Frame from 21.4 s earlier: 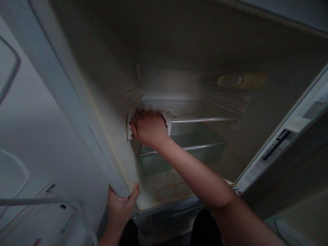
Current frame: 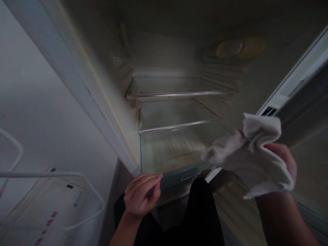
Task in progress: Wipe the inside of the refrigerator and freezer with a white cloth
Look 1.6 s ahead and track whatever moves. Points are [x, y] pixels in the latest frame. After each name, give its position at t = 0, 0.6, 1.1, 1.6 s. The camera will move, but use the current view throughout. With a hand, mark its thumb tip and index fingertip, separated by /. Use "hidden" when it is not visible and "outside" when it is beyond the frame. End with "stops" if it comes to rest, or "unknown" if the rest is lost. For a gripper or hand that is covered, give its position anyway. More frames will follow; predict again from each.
white cloth: [251, 156] [161, 156] [180, 146] [191, 142]
right hand: [255, 148]/[259, 146] [164, 164]/[156, 152] [174, 147]/[173, 139] [182, 136]/[185, 130]

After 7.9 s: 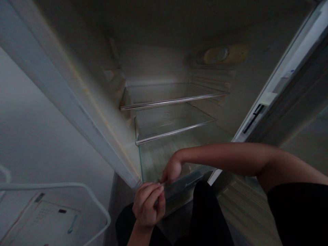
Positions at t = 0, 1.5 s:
white cloth: [183, 171] [204, 168]
left hand: [159, 190]/[163, 190] [186, 187]/[187, 174]
right hand: [171, 189]/[170, 189] [202, 175]/[204, 167]

